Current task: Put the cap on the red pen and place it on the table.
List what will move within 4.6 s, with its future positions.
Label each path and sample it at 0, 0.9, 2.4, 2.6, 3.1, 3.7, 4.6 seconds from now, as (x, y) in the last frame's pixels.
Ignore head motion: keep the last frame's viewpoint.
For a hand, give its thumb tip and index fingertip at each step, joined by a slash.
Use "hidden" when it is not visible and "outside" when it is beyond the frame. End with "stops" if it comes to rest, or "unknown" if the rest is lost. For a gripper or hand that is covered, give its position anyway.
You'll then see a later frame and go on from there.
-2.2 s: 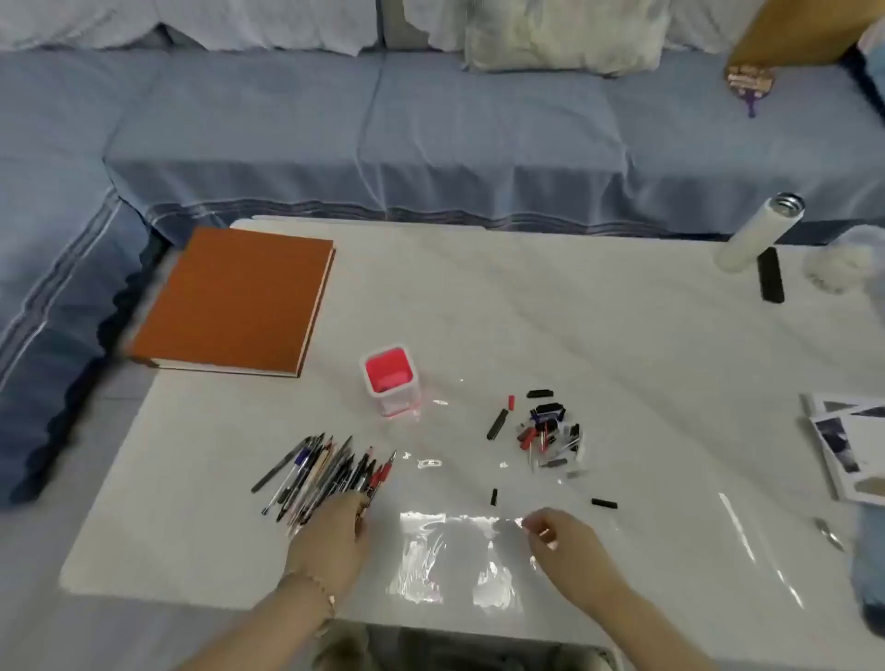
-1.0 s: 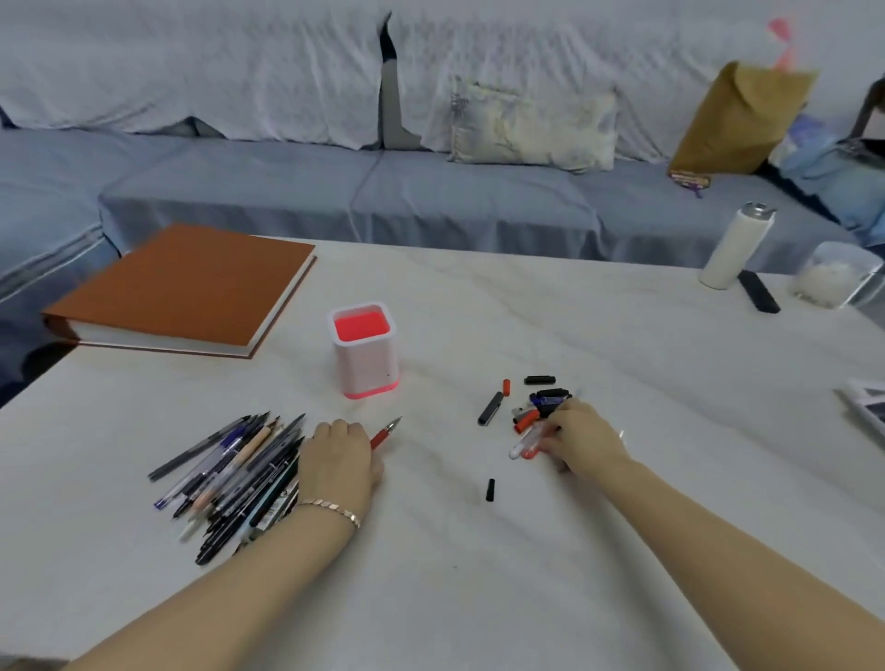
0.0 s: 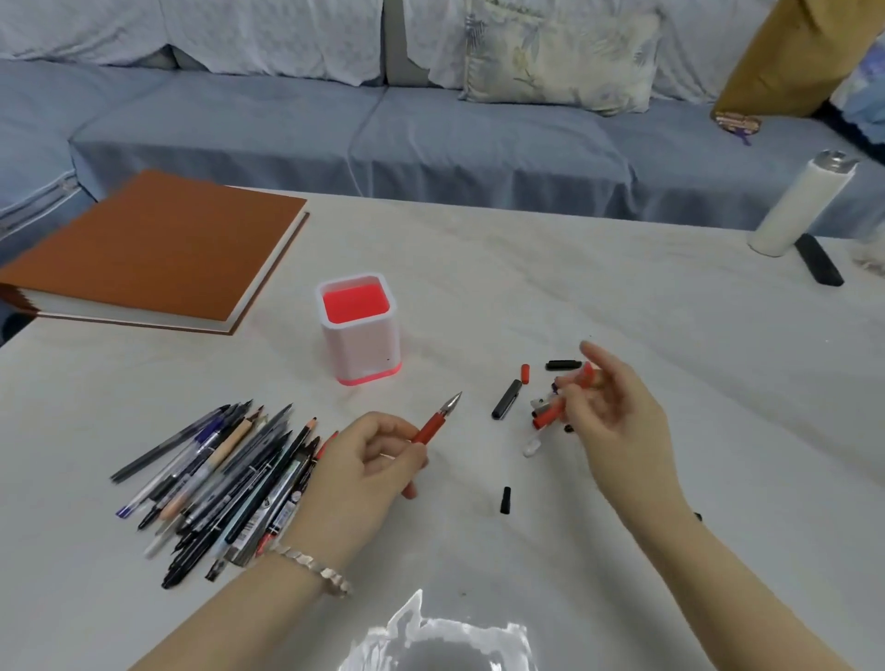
red gel pen with clear barrel: (420, 439) (451, 472) (468, 466) stops
translucent red pen cap: (581, 376) (501, 423) (488, 408) stops
red twin-tip marker: (293, 495) (293, 495) (325, 452) (327, 451) (364, 460) (410, 472) (430, 501)
large red marker cap: (548, 415) (548, 415) hidden (544, 419) (546, 420) (530, 426) (485, 461)
left hand: (420, 447)/(421, 438) (450, 481)/(461, 469) (311, 529)/(316, 506) (308, 529)/(308, 502) (365, 470)/(374, 461) (412, 482)/(434, 464) (448, 502)/(463, 492)
right hand: (568, 386)/(568, 351) (495, 430)/(503, 388) (529, 428)/(513, 417) (554, 417)/(534, 404) (548, 420)/(541, 410) (514, 427)/(491, 433) (478, 456)/(483, 430)

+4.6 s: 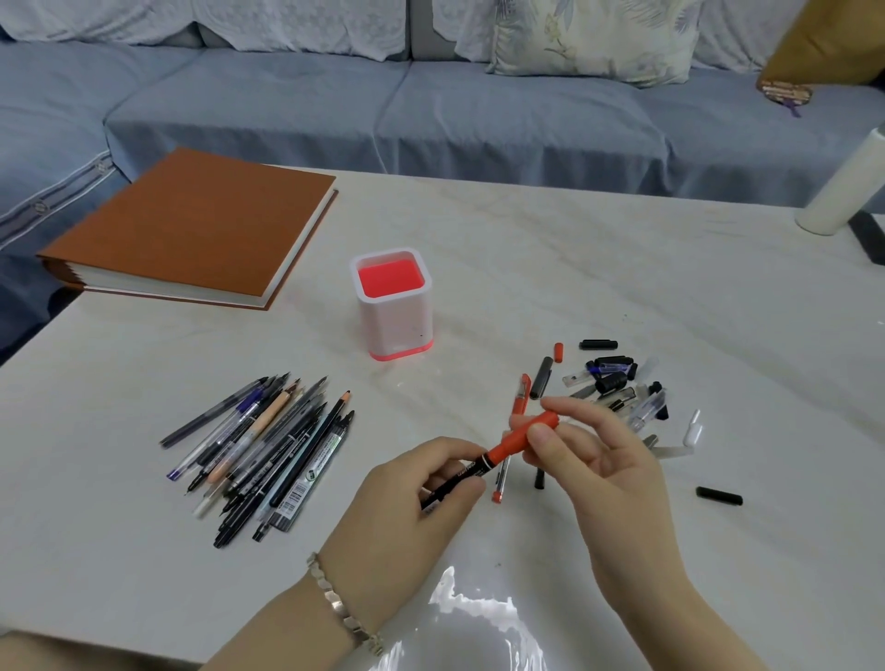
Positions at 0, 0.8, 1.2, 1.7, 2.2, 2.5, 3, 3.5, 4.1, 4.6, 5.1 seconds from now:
red twin-tip marker: (470, 472) (500, 438) (479, 399) (365, 399) (418, 406) (427, 415) (456, 427) (486, 475) (491, 467) (490, 437) (481, 434)
large red marker cap: (528, 433) (537, 427) (504, 390) (361, 349) (357, 408) (364, 407) (382, 421) (413, 486) (438, 442) (454, 415) (485, 388)
small red marker cap: (559, 351) (559, 351) (559, 351) (558, 352) (551, 455) (546, 439) (544, 444) (557, 470) (557, 475) (511, 480) (480, 483)
thick black marker: (312, 473) (312, 473) (312, 473) (312, 473) (312, 473) (312, 473) (312, 473) (312, 473) (312, 473) (348, 456) (366, 447)
left hand: (492, 471)/(509, 462) (506, 437)/(518, 458) (484, 402)/(494, 414) (374, 382)/(377, 368) (401, 396)/(364, 361) (404, 412)/(379, 369) (439, 441)/(407, 405) (468, 481)/(479, 493) (481, 463)/(486, 451) (414, 449)/(396, 426) (362, 455)/(360, 463)
right hand: (525, 426)/(529, 402) (542, 423)/(546, 407) (504, 374)/(500, 372) (563, 352)/(549, 348) (543, 464)/(534, 445) (529, 444)/(526, 428) (528, 458)/(531, 436) (537, 472)/(529, 466) (549, 468)/(533, 480) (496, 447)/(495, 467) (483, 413)/(477, 407)

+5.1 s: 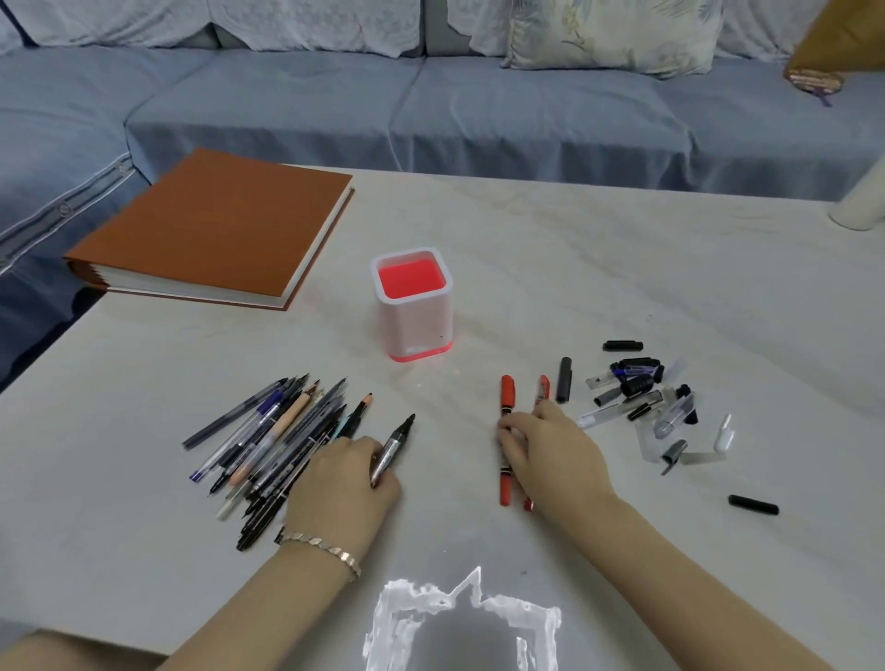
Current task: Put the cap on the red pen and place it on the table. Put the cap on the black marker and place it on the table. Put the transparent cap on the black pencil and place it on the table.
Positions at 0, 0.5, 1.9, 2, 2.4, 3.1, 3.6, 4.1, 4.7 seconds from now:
thick black marker: (389, 452) (456, 434) (499, 475) (499, 477) (515, 471) (472, 444) (501, 453) stops
large black marker cap: (637, 385) (636, 380) (555, 447) (556, 450) (559, 447) (481, 383) (493, 401) stops
black pencil: (350, 422) (350, 422) (350, 422) (350, 422) (350, 422) (350, 422) (394, 410) (640, 397) (652, 398)
left hand: (383, 459)/(381, 467) (450, 450)/(461, 443) (499, 489)/(516, 461) (500, 490)/(515, 468) (503, 468)/(510, 476) (328, 479)/(333, 454) (376, 446)/(382, 429) (504, 435)/(529, 433) (510, 436)/(532, 433)
right hand: (505, 416)/(499, 410) (625, 379)/(636, 370) (551, 441)/(534, 423) (552, 442)/(536, 426) (540, 440)/(535, 429) (459, 396)/(454, 387) (540, 434)/(529, 419) (689, 385)/(697, 356) (713, 381)/(682, 373)

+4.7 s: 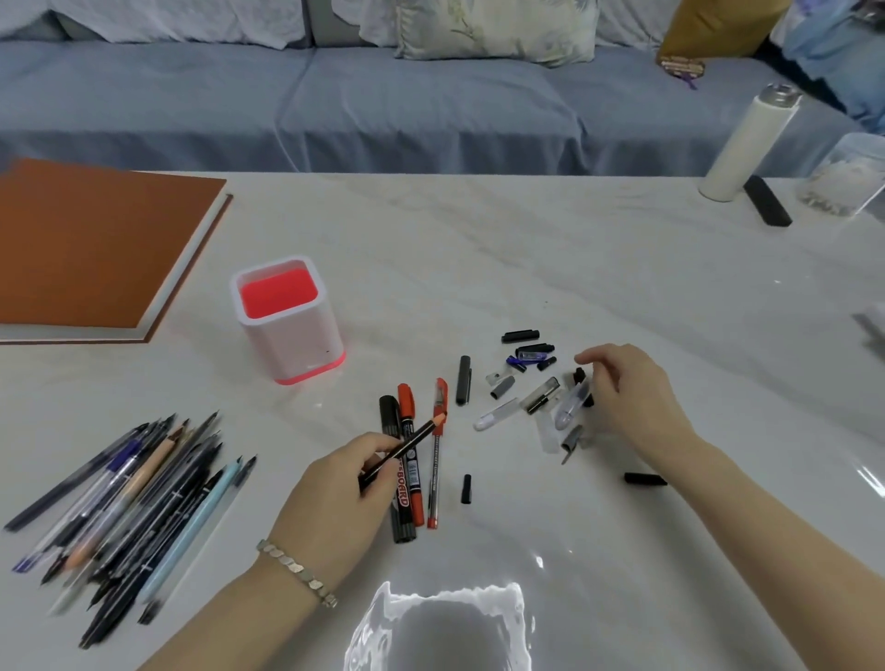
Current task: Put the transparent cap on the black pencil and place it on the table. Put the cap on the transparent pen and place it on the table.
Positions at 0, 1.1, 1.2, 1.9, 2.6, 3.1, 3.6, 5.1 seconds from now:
black pencil: (401, 450) (352, 474) (344, 480) (319, 512) (279, 539) (298, 527) (320, 505) (311, 512)
transparent pencil cap: hidden (536, 400) (535, 400) (470, 417) (437, 439) (416, 455) (373, 411) (371, 420)
transparent pen: (199, 540) (199, 540) (199, 540) (199, 540) (199, 540) (199, 540) (229, 485) (344, 457)
left hand: (397, 455)/(417, 449) (373, 464)/(392, 465) (369, 471)/(386, 472) (364, 497)/(385, 483) (352, 516)/(366, 494) (349, 525)/(355, 512) (208, 548)/(201, 535) (341, 474)/(348, 468)
right hand: (601, 362)/(574, 357) (539, 397)/(560, 425) (538, 402)/(554, 428) (475, 401)/(458, 393) (435, 433)/(419, 417) (397, 460)/(387, 451) (363, 421)/(356, 393) (450, 397)/(447, 371)

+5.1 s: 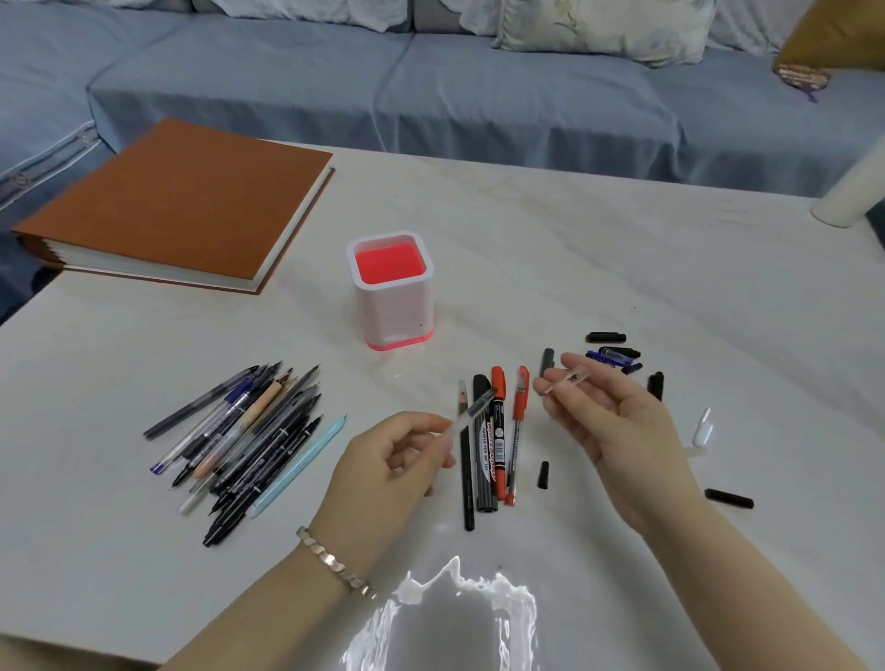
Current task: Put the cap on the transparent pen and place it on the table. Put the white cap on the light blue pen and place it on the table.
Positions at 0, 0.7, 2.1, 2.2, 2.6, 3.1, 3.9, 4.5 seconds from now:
transparent pen: (463, 419) (475, 453) (488, 465) (483, 466) (446, 444) (454, 441) stops
clear pen cap: (566, 380) (534, 414) (531, 424) (523, 425) (477, 382) (453, 396) stops
light blue pen: (297, 466) (297, 466) (297, 466) (297, 466) (333, 453) (368, 440) (483, 435) (494, 474)
white pen cap: hidden hidden hidden hidden hidden hidden (595, 400) (567, 414)
left hand: (446, 436)/(457, 431) (475, 459)/(492, 458) (471, 468)/(493, 466) (468, 470)/(490, 473) (341, 445)/(341, 434) (368, 446)/(376, 442) (463, 448)/(483, 434) (489, 477)/(509, 455)
right hand: (555, 382)/(556, 357) (544, 401)/(537, 378) (527, 419)/(519, 394) (522, 419)/(512, 394) (462, 395)/(466, 368) (529, 406)/(518, 393) (598, 395)/(583, 383) (568, 413)/(555, 398)

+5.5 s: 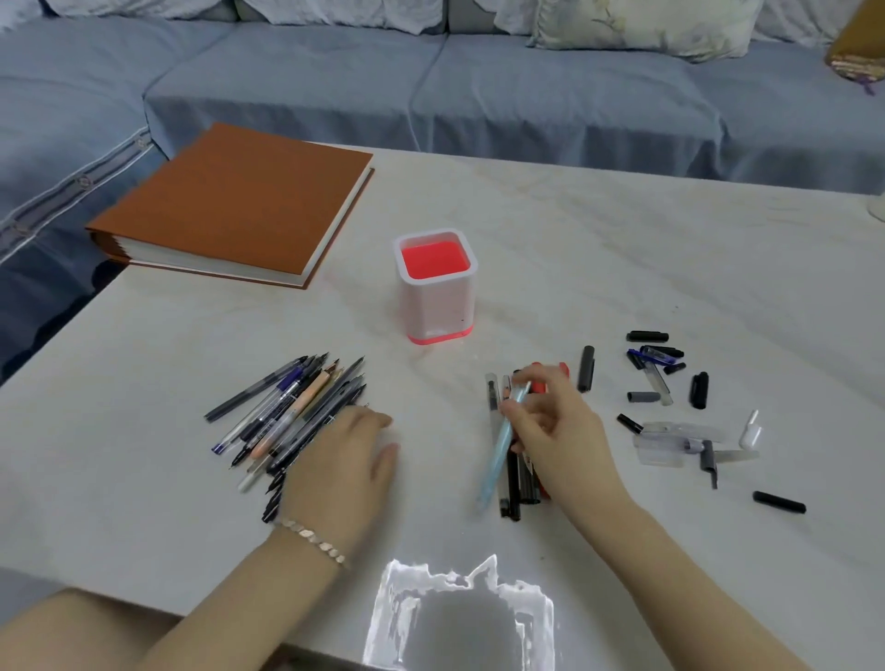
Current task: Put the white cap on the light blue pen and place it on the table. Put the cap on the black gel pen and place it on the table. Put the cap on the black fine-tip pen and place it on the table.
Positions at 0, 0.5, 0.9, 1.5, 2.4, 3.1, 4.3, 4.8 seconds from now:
white pen cap: (523, 389) (487, 388) stops
black gel pen: hidden (388, 428) (478, 415) (531, 440) (560, 450) (584, 419) (521, 425) (521, 425)
small black pen cap: (629, 423) (629, 423) (635, 425) (628, 405) (607, 425) (647, 387) hidden hidden
black fine-tip pen: hidden hidden hidden hidden hidden (442, 545) (445, 455) (494, 452)
left hand: (392, 435)/(394, 428) (370, 458)/(374, 445) (471, 422)/(490, 418) (513, 449)/(538, 437) (533, 462)/(573, 443) (477, 508)/(451, 482) (463, 427)/(465, 423) (511, 421)/(516, 416)
right hand: (504, 400)/(504, 381) (513, 423)/(508, 407) (626, 418)/(623, 419) (597, 406)/(599, 386) (573, 428)/(564, 415) (652, 357)/(633, 365) (596, 376)/(575, 352) (708, 402)/(701, 378)

